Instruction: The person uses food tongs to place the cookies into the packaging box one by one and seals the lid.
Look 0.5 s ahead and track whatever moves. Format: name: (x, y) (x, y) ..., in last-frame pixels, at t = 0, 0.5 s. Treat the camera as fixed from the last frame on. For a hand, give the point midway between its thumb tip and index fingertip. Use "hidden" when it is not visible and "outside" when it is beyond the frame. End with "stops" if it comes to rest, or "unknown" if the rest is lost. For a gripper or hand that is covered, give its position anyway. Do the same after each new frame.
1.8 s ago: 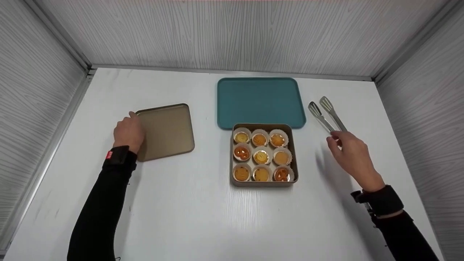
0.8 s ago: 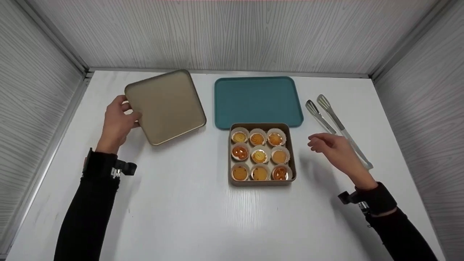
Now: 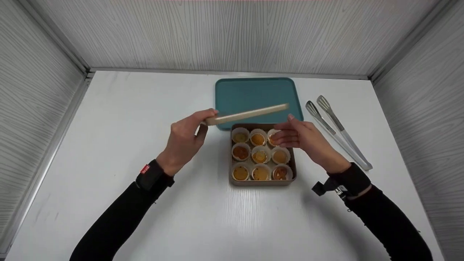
square gold tin lid: (246, 115) (259, 132)
left hand: (207, 114) (227, 132)

